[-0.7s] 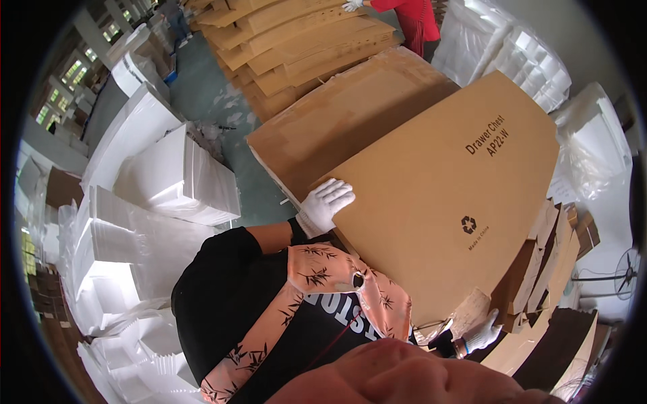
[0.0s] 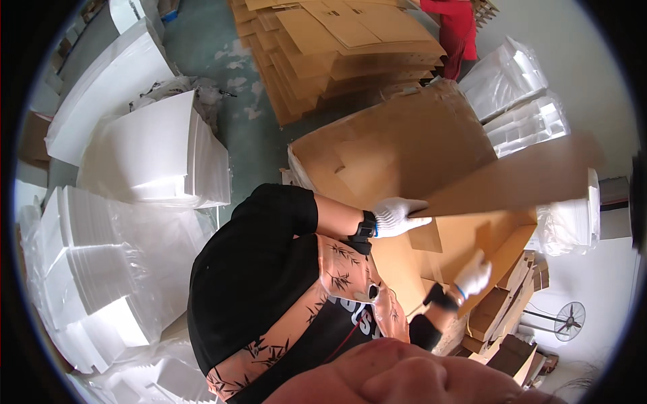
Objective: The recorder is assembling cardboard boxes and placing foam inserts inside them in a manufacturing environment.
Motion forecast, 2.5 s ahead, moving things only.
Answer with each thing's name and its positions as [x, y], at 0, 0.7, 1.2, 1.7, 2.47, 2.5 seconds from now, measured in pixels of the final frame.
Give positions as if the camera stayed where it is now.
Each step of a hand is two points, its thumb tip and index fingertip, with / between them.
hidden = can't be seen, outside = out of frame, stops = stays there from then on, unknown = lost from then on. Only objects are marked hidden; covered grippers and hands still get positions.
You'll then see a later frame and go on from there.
brown cardboard drawer chest box: [483, 220] [456, 168] [448, 190] stops
left hand: [427, 222]/[426, 210] [389, 158]/[392, 159] [369, 192]/[372, 206] [410, 231]/[404, 236] [423, 224]/[434, 215] [423, 222]/[431, 213]
right hand: [482, 252]/[480, 265] [442, 209]/[451, 215] [440, 220]/[446, 228] [435, 199]/[430, 200] [468, 299]/[464, 295] [466, 297]/[462, 294]

